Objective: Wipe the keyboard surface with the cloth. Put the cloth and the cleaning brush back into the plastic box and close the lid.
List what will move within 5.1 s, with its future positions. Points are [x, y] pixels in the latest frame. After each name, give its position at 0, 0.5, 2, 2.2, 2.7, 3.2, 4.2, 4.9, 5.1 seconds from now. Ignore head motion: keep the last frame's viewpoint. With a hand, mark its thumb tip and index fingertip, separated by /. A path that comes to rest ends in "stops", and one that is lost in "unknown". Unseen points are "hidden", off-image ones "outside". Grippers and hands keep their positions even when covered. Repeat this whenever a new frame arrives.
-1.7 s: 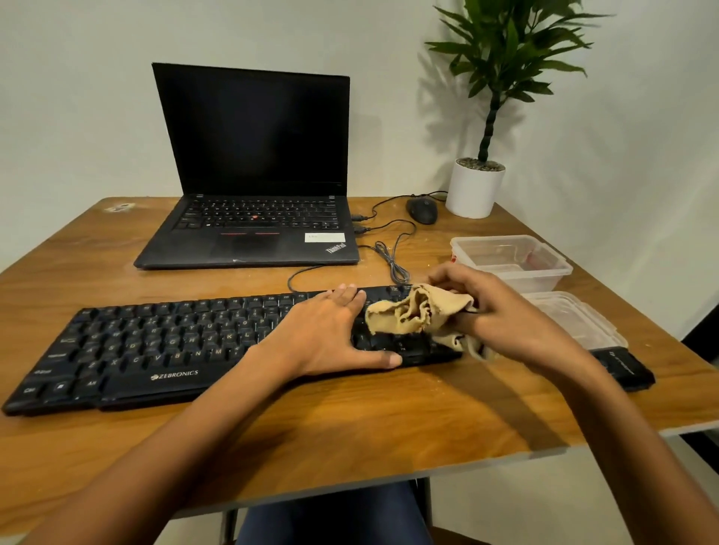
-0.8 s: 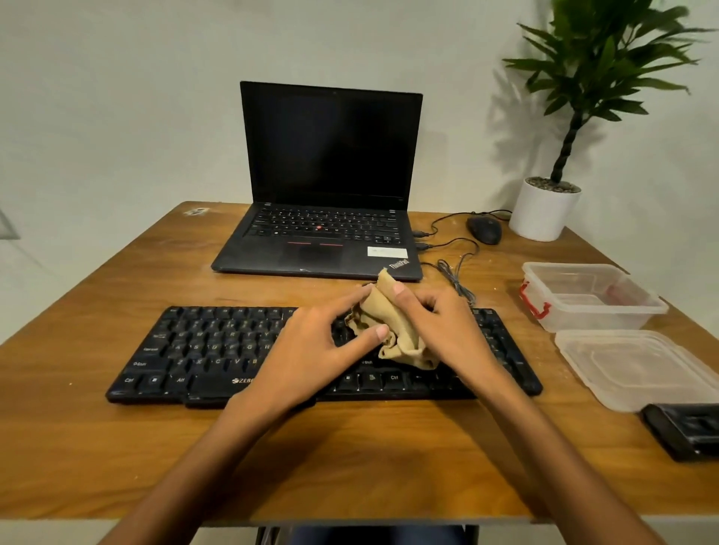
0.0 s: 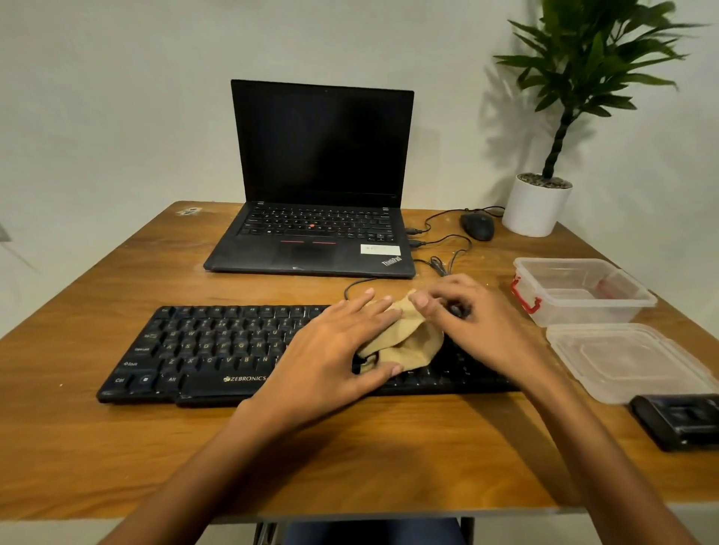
beige cleaning cloth: [404, 335] [409, 330] [413, 334] [405, 322] [399, 322] [403, 320] [611, 252] [589, 283] [586, 287]
left hand: [402, 363]/[402, 303] [396, 381]/[404, 340] [393, 374]/[380, 330] [374, 314]/[367, 308] [362, 295]/[348, 289] [389, 339]/[379, 318] [521, 275]/[558, 261] [542, 295]/[556, 289] [540, 309]/[552, 297]
right hand: [413, 297]/[405, 292] [437, 306]/[470, 338] [448, 326]/[440, 330] [433, 302]/[437, 307] [434, 300]/[438, 291] [430, 334]/[411, 306] [645, 275]/[631, 258] [598, 290]/[584, 284] [599, 294]/[586, 294]

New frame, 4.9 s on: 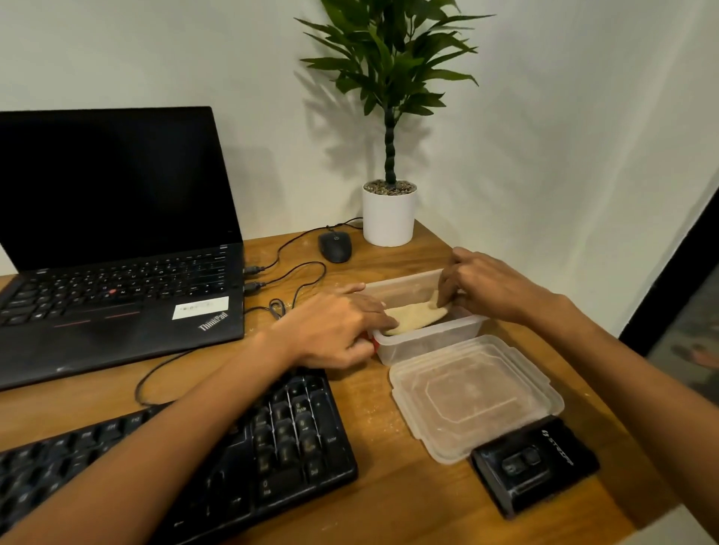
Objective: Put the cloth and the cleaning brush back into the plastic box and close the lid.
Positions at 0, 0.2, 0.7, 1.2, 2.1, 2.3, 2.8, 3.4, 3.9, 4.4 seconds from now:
beige cleaning cloth: [413, 316] [412, 320] [445, 332] [445, 332] [445, 332] [445, 332] [445, 332] [445, 332] [445, 332] hidden
black cleaning brush: [534, 465] [534, 465] [534, 465] [534, 465] [481, 356] [442, 299] [411, 312] [416, 314] stops
clear plastic lid: [474, 396] [474, 396] [474, 396] [474, 396] [474, 396] [474, 396] [474, 396] [474, 396] [479, 398] [485, 330]
left hand: [375, 336]/[398, 318] [378, 351]/[397, 327] [394, 368]/[422, 312] [509, 535]/[518, 422] [479, 407]/[463, 333] [432, 326]/[428, 270] [405, 317]/[406, 289] [402, 403]/[424, 385] [413, 424]/[413, 421] [407, 366]/[417, 348]
right hand: [445, 304]/[432, 299] [446, 308]/[436, 310] [475, 300]/[447, 297] [530, 407]/[514, 393] [508, 329]/[505, 312] [456, 285]/[459, 257] [425, 298]/[421, 290] [507, 321]/[501, 313] [521, 365]/[512, 357] [600, 277]/[547, 287]

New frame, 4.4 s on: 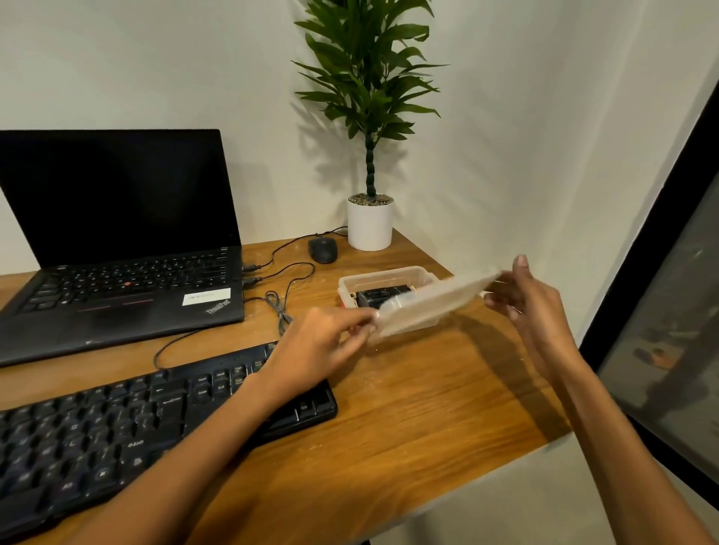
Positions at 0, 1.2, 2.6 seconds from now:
clear plastic lid: [436, 302] [393, 289] [390, 288]
left hand: [375, 326]/[384, 316] [347, 293]/[353, 305] [357, 295]/[353, 283]
right hand: [516, 260]/[485, 271] [439, 277]/[441, 280] [435, 273]/[438, 265]

